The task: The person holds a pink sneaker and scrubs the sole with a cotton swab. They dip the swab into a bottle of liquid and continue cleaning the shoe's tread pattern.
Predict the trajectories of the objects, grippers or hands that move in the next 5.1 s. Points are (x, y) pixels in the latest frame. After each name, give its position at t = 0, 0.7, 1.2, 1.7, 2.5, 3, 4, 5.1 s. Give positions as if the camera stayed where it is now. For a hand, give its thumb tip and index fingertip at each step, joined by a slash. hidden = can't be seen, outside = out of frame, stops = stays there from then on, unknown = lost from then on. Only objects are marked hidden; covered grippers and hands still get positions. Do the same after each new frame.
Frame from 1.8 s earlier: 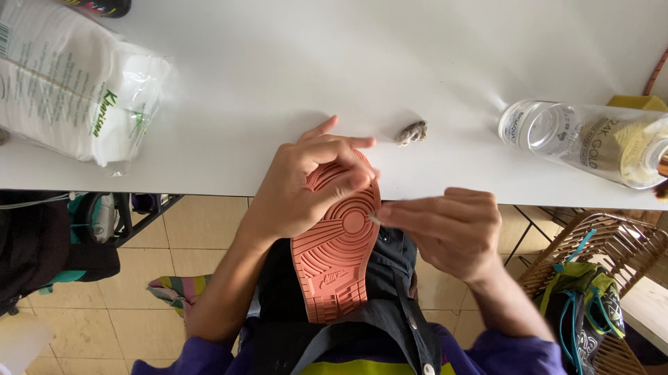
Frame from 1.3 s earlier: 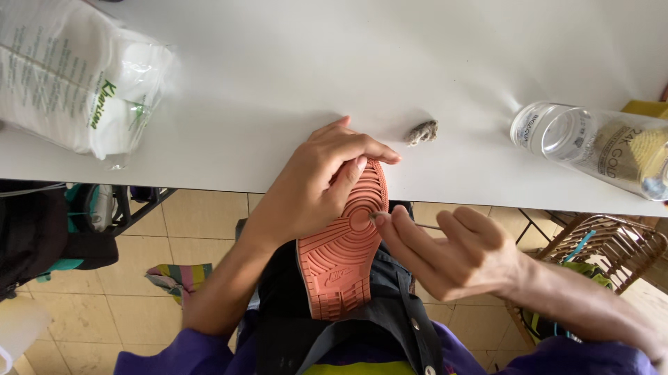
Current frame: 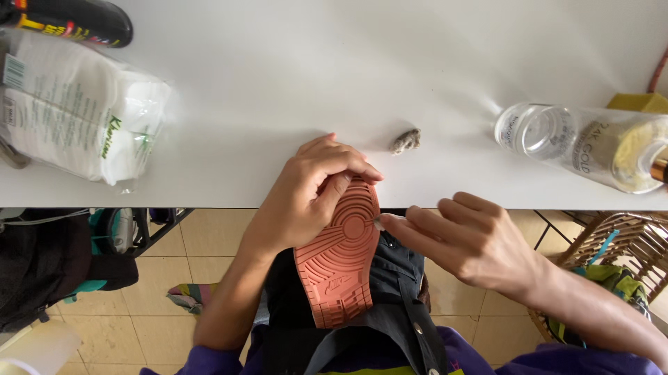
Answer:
right hand: (418, 220)/(385, 214) (378, 228)/(381, 221) (402, 221)/(391, 215) (399, 222)/(384, 217) (417, 217)/(400, 221) (419, 209)/(395, 210) (415, 198)/(418, 210) (388, 225)/(368, 228)

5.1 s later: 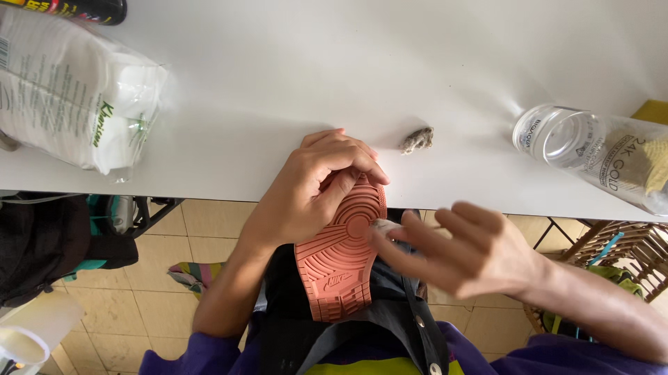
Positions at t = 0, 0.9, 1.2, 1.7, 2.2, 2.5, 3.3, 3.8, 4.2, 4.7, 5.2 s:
sneaker with pink sole: (338, 247) (343, 248) (339, 247) (341, 246) (339, 248) (340, 246) (333, 272) (330, 267) (329, 273) (321, 305) (335, 331)
white cotton swab: (384, 226) (400, 218) (402, 218) (390, 224) (397, 216) (390, 223) (388, 246) (379, 241) (419, 238) (377, 276) (422, 273)
left hand: (356, 171)/(379, 183) (355, 171)/(382, 185) (357, 173)/(372, 183) (358, 172)/(371, 183) (356, 171)/(372, 182) (355, 170)/(373, 182) (375, 245)/(381, 207) (372, 239)/(378, 211) (366, 245)/(373, 222) (362, 277)/(368, 254) (381, 305)/(376, 290)
right hand: (390, 230)/(369, 232) (422, 221)/(404, 216) (429, 222)/(415, 222) (406, 221)/(400, 224) (420, 214)/(408, 219) (413, 216)/(401, 222) (407, 246)/(399, 245) (408, 242)/(391, 246) (444, 241)/(434, 242) (401, 271)/(386, 279) (446, 277)/(438, 273)

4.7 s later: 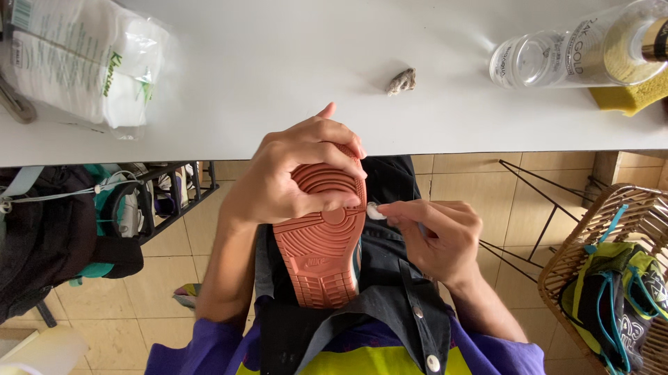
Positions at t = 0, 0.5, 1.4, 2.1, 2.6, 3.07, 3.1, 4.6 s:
sneaker with pink sole: (320, 229) (335, 249) (340, 257) (354, 245) (360, 236) (353, 206) (353, 205) (343, 186)
white cotton swab: (375, 211) (419, 206) (392, 228) (388, 214) (375, 225) (378, 182) stops
left hand: (358, 201)/(361, 173) (378, 222)/(371, 202) (383, 225)/(376, 209) (385, 167)/(387, 167) (385, 145)/(384, 161) (368, 123)/(375, 139) (370, 122)/(375, 138) (338, 98)/(371, 125)
right hand: (397, 205)/(384, 212) (441, 206)/(434, 203) (411, 224)/(402, 228) (410, 213)/(398, 212) (402, 236)/(381, 231) (396, 180)/(387, 180) stops

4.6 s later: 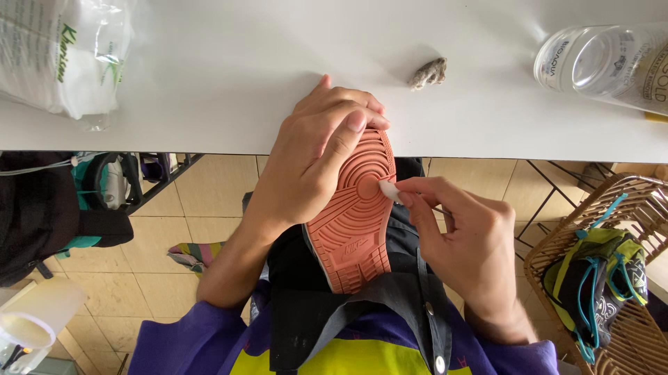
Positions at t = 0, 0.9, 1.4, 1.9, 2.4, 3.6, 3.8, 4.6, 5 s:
sneaker with pink sole: (352, 210) (355, 202) (342, 189) (345, 179) (337, 179) (343, 179) stops
white cotton swab: (389, 191) (384, 199) (382, 208) (373, 215) (396, 167) (448, 149) (472, 138) (592, 170) (647, 151)
gold bottle cap: hidden hidden outside outside outside outside outside outside (643, 136)
left hand: (355, 114)/(388, 134) (320, 148)/(373, 133) (280, 135)/(345, 118) (328, 151)/(381, 145) (355, 189)/(385, 162) (470, 174)/(463, 141) (491, 165)/(486, 144) (584, 186)/(601, 144) (644, 167)/(638, 131)
right hand: (405, 193)/(399, 190) (392, 201)/(390, 197) (385, 209)/(378, 202) (378, 210)/(370, 204) (407, 168)/(399, 164) (460, 149)/(457, 138) (474, 145)/(468, 130) outside (604, 124)/outside

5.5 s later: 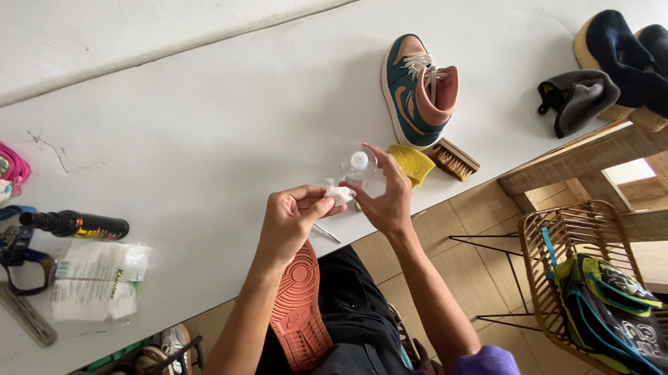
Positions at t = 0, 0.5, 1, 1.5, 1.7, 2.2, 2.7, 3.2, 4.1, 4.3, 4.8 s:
white cotton swab: (339, 195) (333, 194) (328, 198) (334, 207) (328, 201) (330, 200) (307, 217) (293, 241) (270, 254) (269, 258) (276, 269)
clear plastic bottle: (358, 169) (392, 186) (384, 188) (347, 170) stops
gold bottle cap: (358, 205) (358, 205) (358, 205) (358, 205) (358, 206) (353, 156) stops
thin metal pick: (327, 233) (327, 233) (327, 233) (327, 233) (327, 233) (327, 233) (320, 224) (313, 216) hidden hidden hidden
left hand: (336, 199)/(339, 191) (333, 198)/(336, 195) (335, 209)/(327, 195) (338, 208)/(334, 201) (330, 205)/(324, 196) (331, 208)/(326, 198) (304, 225)/(301, 212) (291, 247)/(287, 233) (268, 261)/(265, 245) (265, 264)/(264, 251) (278, 268)/(271, 261)
right hand: (339, 184)/(365, 142) (370, 190)/(347, 179) (361, 198)/(343, 182) (336, 197)/(372, 139) (349, 214)/(358, 198) (346, 165)/(348, 156) (317, 226)/(325, 229) (300, 245)/(301, 233) (287, 250)/(277, 245) (286, 250)/(279, 251) (277, 276)/(277, 252)

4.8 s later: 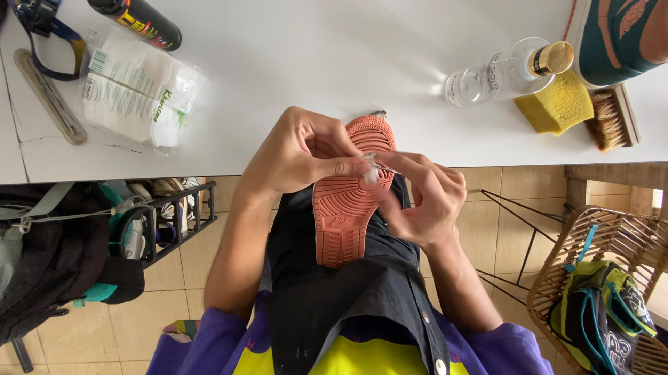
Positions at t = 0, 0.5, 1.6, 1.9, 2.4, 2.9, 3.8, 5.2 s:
sneaker with pink sole: (349, 196) (349, 196) (331, 202) (331, 204) (331, 200) (336, 200) stops
white cotton swab: (369, 170) (371, 167) (362, 177) (355, 171) (348, 166) (348, 166) (348, 164) (371, 168)
left hand: (375, 171)/(367, 159) (372, 177)/(370, 161) (346, 128)/(366, 138) (344, 132)/(366, 138) (341, 127)/(355, 143) (346, 125)/(352, 142) (342, 123)/(347, 144) (349, 123)/(351, 144)
right hand: (366, 178)/(378, 150) (379, 158)/(371, 165) (364, 178)/(360, 173) (372, 170)/(357, 172) (359, 169)/(363, 175) (375, 174)/(372, 173) (376, 160)/(359, 165) (385, 170)/(376, 164)

